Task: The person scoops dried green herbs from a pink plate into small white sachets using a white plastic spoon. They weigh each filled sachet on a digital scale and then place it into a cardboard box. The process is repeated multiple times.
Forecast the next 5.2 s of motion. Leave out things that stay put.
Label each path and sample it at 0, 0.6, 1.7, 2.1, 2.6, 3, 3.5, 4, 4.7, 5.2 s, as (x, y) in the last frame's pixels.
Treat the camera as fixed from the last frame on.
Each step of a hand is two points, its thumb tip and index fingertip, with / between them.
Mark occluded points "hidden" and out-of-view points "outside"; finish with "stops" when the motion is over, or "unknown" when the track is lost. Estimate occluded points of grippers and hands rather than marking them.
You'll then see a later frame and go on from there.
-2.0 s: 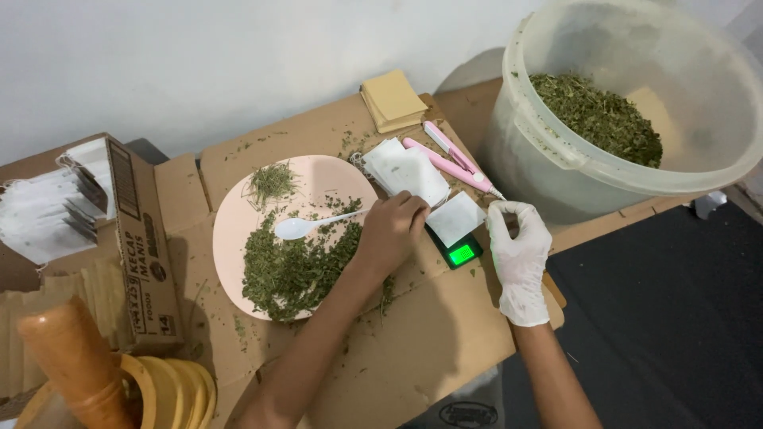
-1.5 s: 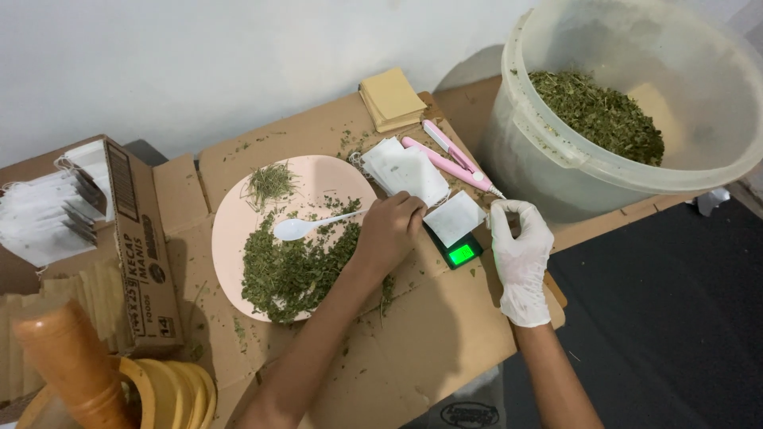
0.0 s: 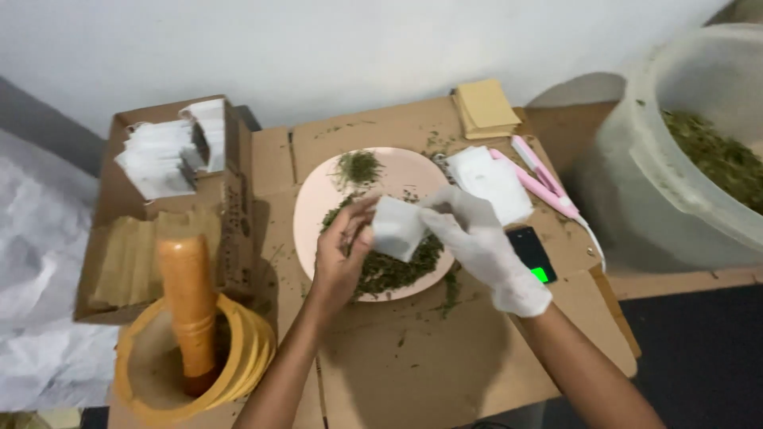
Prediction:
white plastic spoon: hidden (376, 213) (379, 198) (398, 199) (375, 220) (395, 188) (394, 180) (362, 204) (362, 187) (365, 206)
small white sachet: (397, 228) (332, 210) (331, 217) (327, 214) (324, 209) (337, 216) (351, 224) (356, 227) (314, 224) (309, 219)
left hand: (369, 229)/(375, 199) (321, 211)/(322, 215) (338, 216)/(325, 226) (334, 217)/(318, 226) (340, 216)/(304, 185) (356, 227)/(328, 188) (367, 236)/(347, 192) (369, 238)/(355, 199) (315, 208)/(327, 184) (337, 212)/(319, 191)
right hand: (423, 221)/(421, 216) (395, 219)/(398, 211) (396, 199)/(402, 198) (421, 167)/(414, 181) (396, 190)/(389, 207) (431, 158)/(417, 172) (443, 156)/(422, 168) (416, 188)/(395, 196) (413, 177)/(403, 175) (399, 181)/(393, 194)

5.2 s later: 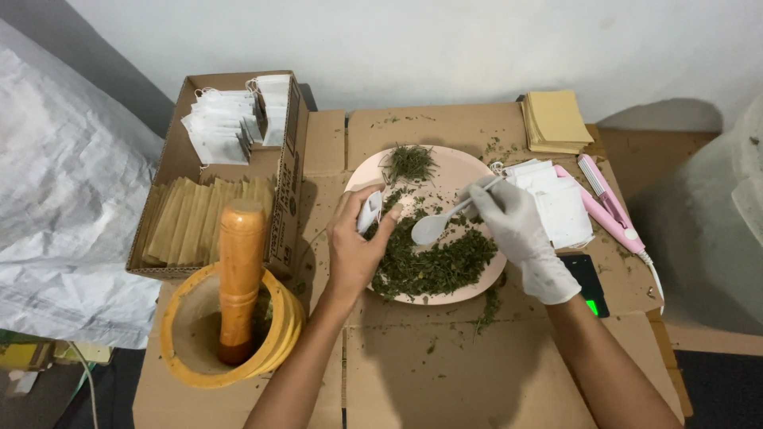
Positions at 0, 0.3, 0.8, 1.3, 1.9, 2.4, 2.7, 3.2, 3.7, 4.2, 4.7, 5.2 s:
white plastic spoon: (452, 212) (439, 224) (468, 199) (440, 232) (444, 202) (426, 220) stops
small white sachet: (370, 212) (377, 216) (389, 222) (410, 233) (380, 227) (401, 243) (416, 231) (427, 226) (442, 231) (558, 262) (620, 270) (620, 265)
left hand: (398, 209)/(383, 185) (396, 215)/(382, 191) (400, 224)/(394, 198) (407, 235)/(412, 204) (370, 184)/(363, 196) (379, 212)/(419, 183) (443, 252)/(429, 208) (429, 243)/(428, 223) (434, 242)/(434, 253) (545, 251)/(536, 258) (612, 248)/(603, 254) (604, 238)/(600, 235)
right hand: (469, 186)/(458, 199) (451, 203)/(446, 210) (507, 167)/(487, 181) (456, 233)/(444, 228) (454, 203)/(455, 196) (444, 221)/(442, 205) (439, 232)/(439, 227) (441, 224)/(446, 219) (460, 226)/(463, 224) (586, 260)/(595, 247) (646, 274)/(656, 270) (672, 273)/(670, 275)

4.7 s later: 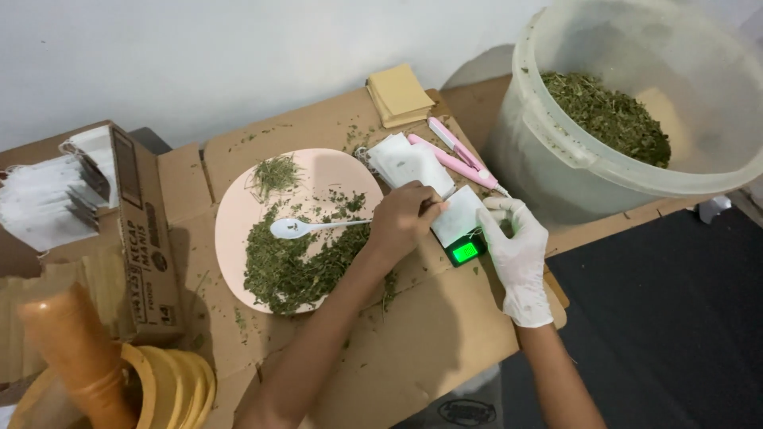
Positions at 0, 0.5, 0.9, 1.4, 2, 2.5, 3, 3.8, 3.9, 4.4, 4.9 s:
small white sachet: (458, 217) (458, 213) (458, 213) (458, 213) (458, 214) (345, 197) (148, 191) (9, 216) (18, 218) (33, 219) (40, 219)
left hand: (440, 201)/(436, 209) (437, 194)/(436, 193) (435, 194)/(434, 192) (433, 195)/(434, 191) (433, 194)/(430, 181) (355, 197)/(341, 193) (91, 201)/(93, 189) outside outside outside outside
right hand: (478, 213)/(486, 207) (496, 206)/(498, 207) (497, 209)/(497, 207) (497, 209)/(497, 207) (482, 216)/(492, 187) (371, 178)/(368, 135) (155, 215)/(155, 206) outside/(6, 203) (14, 215)/(26, 208) (26, 223)/(33, 213) (26, 222)/(29, 212)

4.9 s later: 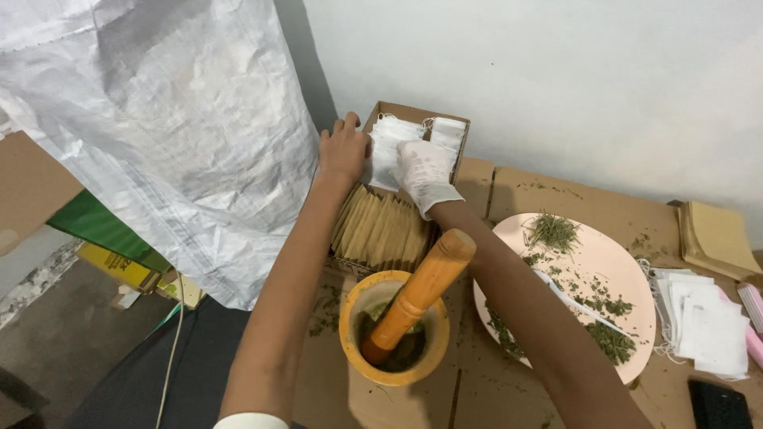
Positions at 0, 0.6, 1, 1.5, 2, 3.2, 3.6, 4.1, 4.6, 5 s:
small white sachet: (384, 163) (387, 163) (388, 171) (388, 181) stops
small white sachet: hidden hidden hidden hidden outside outside outside outside (642, 324) (633, 313)
left hand: (360, 155)/(364, 155) (371, 142)/(378, 133) (471, 124)/(481, 117) (680, 415)/(688, 399) (743, 401)/outside outside outside (758, 380)/outside (629, 322)/(617, 318) (623, 314)/(622, 288)
right hand: (395, 167)/(401, 162) (395, 156)/(409, 158) (495, 157)/(508, 162) (661, 337)/(672, 324) (757, 413)/outside outside outside outside (648, 313)/(636, 302) (635, 317)/(635, 317)

